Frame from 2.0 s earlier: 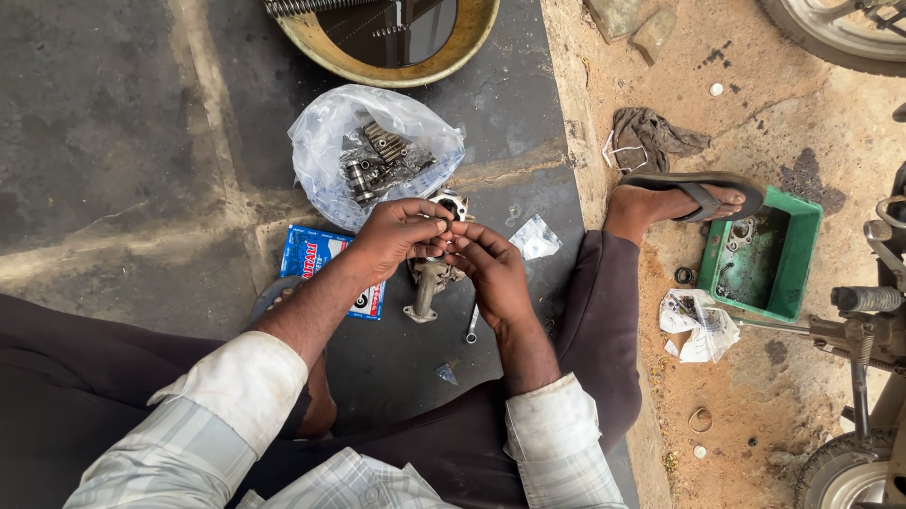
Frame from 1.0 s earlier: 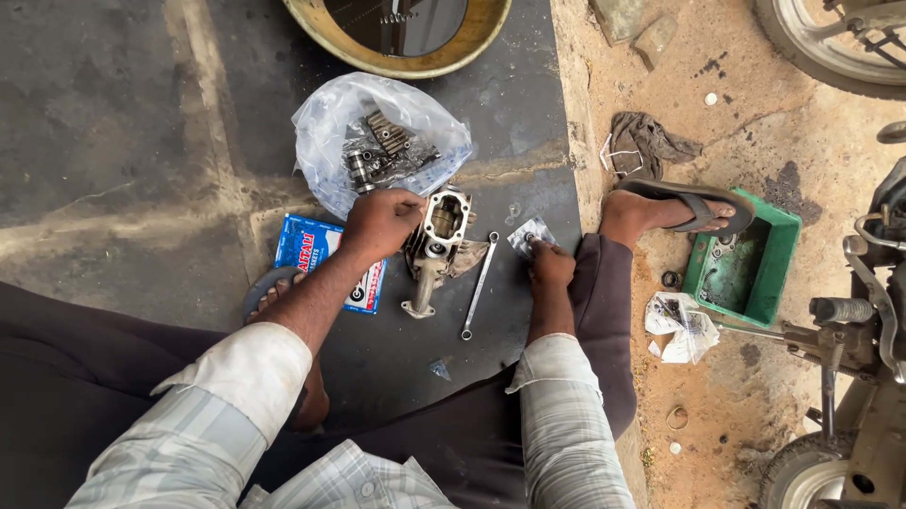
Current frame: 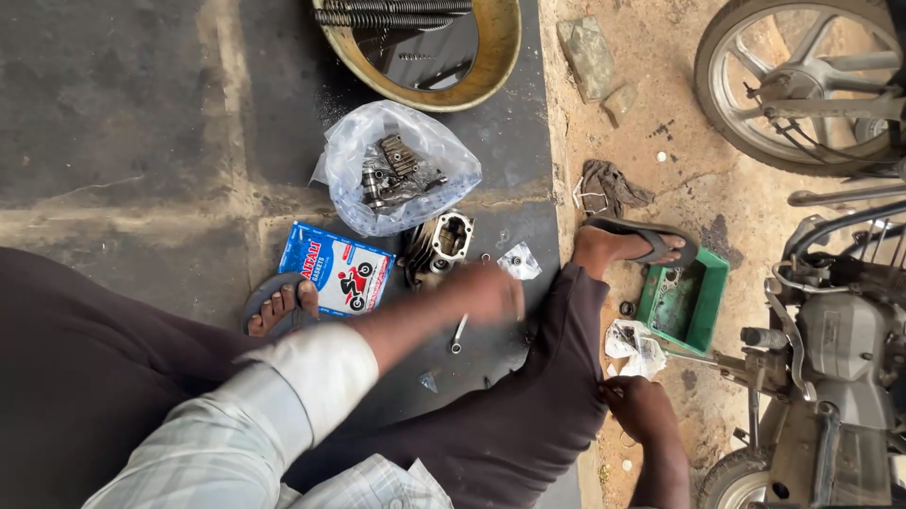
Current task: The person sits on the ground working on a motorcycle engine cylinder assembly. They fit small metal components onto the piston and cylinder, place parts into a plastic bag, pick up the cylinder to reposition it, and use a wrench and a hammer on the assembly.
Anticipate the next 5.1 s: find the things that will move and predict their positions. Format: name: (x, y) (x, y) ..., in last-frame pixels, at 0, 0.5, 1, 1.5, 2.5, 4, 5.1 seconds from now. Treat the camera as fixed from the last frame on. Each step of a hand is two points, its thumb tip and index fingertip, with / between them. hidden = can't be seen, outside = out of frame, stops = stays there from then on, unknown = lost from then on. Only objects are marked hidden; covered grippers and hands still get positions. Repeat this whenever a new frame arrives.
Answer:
clear plastic bag of engine parts: (399, 167) (399, 167) (370, 182) (386, 194) (376, 181) (375, 171) (375, 171)
left hand: (498, 308)/(509, 304) (445, 222)/(445, 212) (413, 242)/(412, 242) (397, 213)/(402, 211) (415, 177)/(414, 171) (491, 230)/(482, 226) (406, 289)/(403, 266)
right hand: (602, 389)/(604, 388) (507, 234)/(519, 220) (416, 181)/(417, 171) (455, 173)/(460, 154) (470, 253)/(475, 250) (507, 246)/(507, 243) (516, 237)/(521, 237)

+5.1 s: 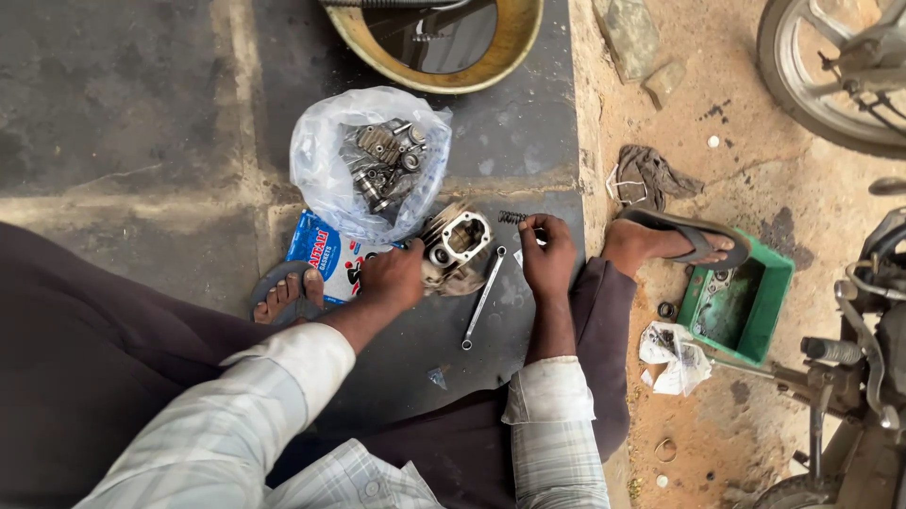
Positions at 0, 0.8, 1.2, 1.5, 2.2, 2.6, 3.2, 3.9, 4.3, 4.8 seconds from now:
metal engine cylinder head: (453, 245) (459, 244) (462, 244) (459, 240) (432, 233) (441, 260) (440, 273) (479, 312) (499, 287) (461, 238)
small valve spring: (512, 218) (510, 242) (513, 243) (528, 258) hidden hidden hidden hidden hidden hidden
small dirty beige rag: (462, 281) (462, 281) (462, 281) (462, 281) (452, 298) (480, 313) (484, 336) (488, 356) (517, 334) (456, 280)
left hand: (414, 278)/(410, 256) (449, 282)/(433, 208) (457, 280)/(440, 208) (456, 273)/(438, 210) (432, 273)/(413, 186) (428, 297)/(421, 202) (420, 312)/(439, 224) (464, 337)/(493, 271) (475, 303)/(523, 252) (461, 212)/(501, 220)
right hand: (524, 224)/(530, 223) (498, 238)/(504, 236) (501, 238)/(502, 231) (511, 255)/(518, 254) (445, 276)/(462, 259) (455, 273)/(456, 250) (483, 282)/(467, 266) (522, 283)/(489, 297) (540, 268)/(510, 269) (484, 256)/(468, 244)

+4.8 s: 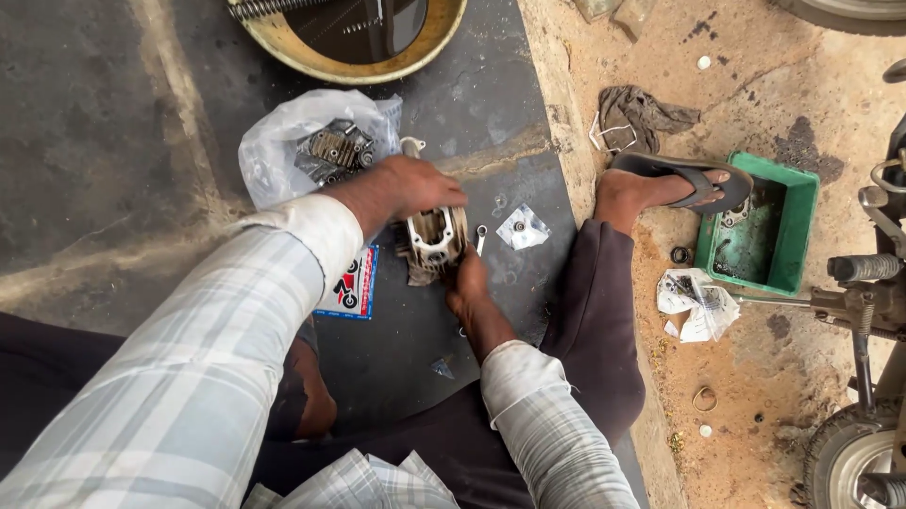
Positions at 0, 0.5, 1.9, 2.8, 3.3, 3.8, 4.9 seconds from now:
small dirty beige rag: (423, 273) (423, 277) (422, 273) (430, 262) (445, 270) (434, 274) (427, 271)
left hand: (419, 205)/(463, 204) (403, 216)/(460, 214) (425, 211)/(464, 212) (411, 223)/(461, 174) (414, 227)/(462, 176) (410, 221)/(467, 201) (437, 208)/(474, 203)
right hand: (463, 244)/(446, 235) (470, 238)/(457, 241) (514, 253)/(517, 245) (473, 234)/(453, 219) (468, 229)/(448, 224) (463, 236)/(449, 232) (442, 262)/(449, 250)

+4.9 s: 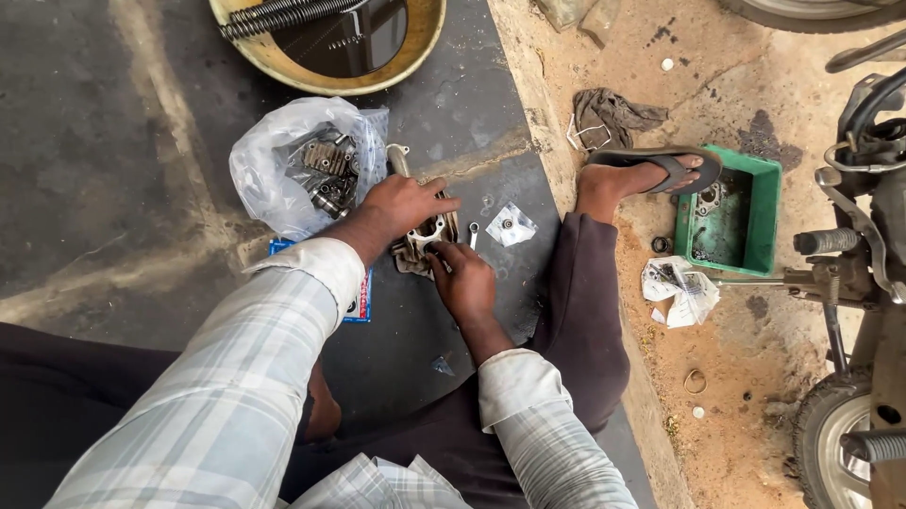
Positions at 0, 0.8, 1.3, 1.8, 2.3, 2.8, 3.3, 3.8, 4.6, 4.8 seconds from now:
small round metal spring retainer: (507, 223) (507, 223) (494, 231) (421, 254) (421, 254) (424, 253) hidden hidden hidden hidden
left hand: (421, 207)/(457, 200) (402, 210)/(450, 196) (408, 211)/(450, 199) (414, 214)/(450, 199) (412, 213)/(449, 198) (413, 215)/(449, 198) (392, 221)/(402, 176) (413, 230)/(402, 199) (385, 239)/(393, 254) (381, 240)/(394, 243)
right hand: (428, 258)/(435, 246) (509, 230)/(515, 220) (493, 232)/(498, 228) (431, 258)/(435, 249) (426, 254)/(465, 231) (424, 255)/(452, 234) (424, 250)/(447, 231) (416, 254)/(448, 240) (418, 251)/(439, 237) (412, 253)/(430, 228)

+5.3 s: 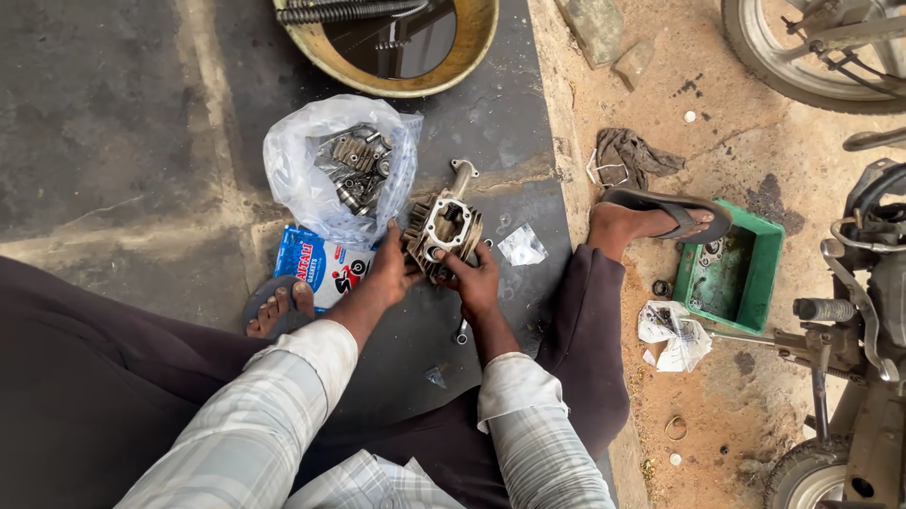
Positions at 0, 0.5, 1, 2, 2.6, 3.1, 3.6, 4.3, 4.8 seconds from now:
metal engine cylinder head: (444, 232) (459, 225) (480, 217) (486, 217) (503, 218) (472, 223) (454, 226) (450, 223) (461, 226)
small dirty beige rag: (420, 266) (428, 250) (438, 248) (443, 232) (445, 229) (435, 222) (412, 240) (410, 242) (426, 238)
left hand: (395, 227)/(415, 237) (428, 258)/(426, 239) (438, 235)/(442, 225) (442, 229)/(448, 212) (450, 225)/(449, 209) (443, 230)/(440, 201) (409, 197)/(416, 212) (449, 226)/(434, 222) (403, 241)/(401, 259)
right hand: (443, 253)/(455, 238) (464, 248)/(469, 236) (501, 238)/(492, 222) (505, 240)/(489, 226) (529, 241)/(500, 223) (508, 242)/(487, 227) (460, 248)/(466, 237) (446, 245)/(462, 231) (585, 255)/(607, 250)

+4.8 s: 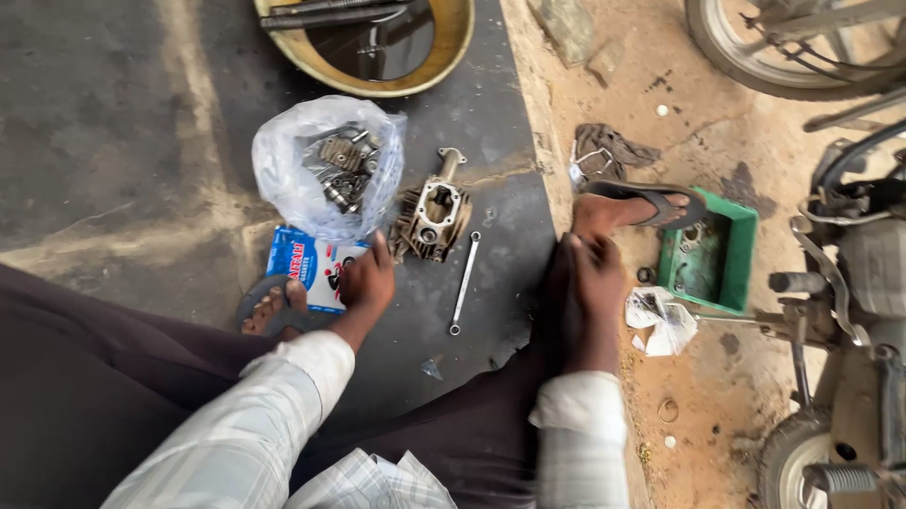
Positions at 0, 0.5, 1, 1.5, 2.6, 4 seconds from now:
silver ring wrench: (464, 283) (468, 287) (436, 301) (421, 290) (425, 274) (420, 269)
left hand: (392, 241)/(391, 260) (467, 296)/(457, 290) (443, 311)/(443, 305) (395, 315)/(397, 314) (397, 313)/(395, 324) (403, 310)/(400, 329)
right hand: (571, 245)/(592, 239) (584, 361)/(594, 362) (517, 278)/(514, 274) (363, 262)/(373, 258) (364, 251)/(378, 254) (360, 253)/(373, 255)

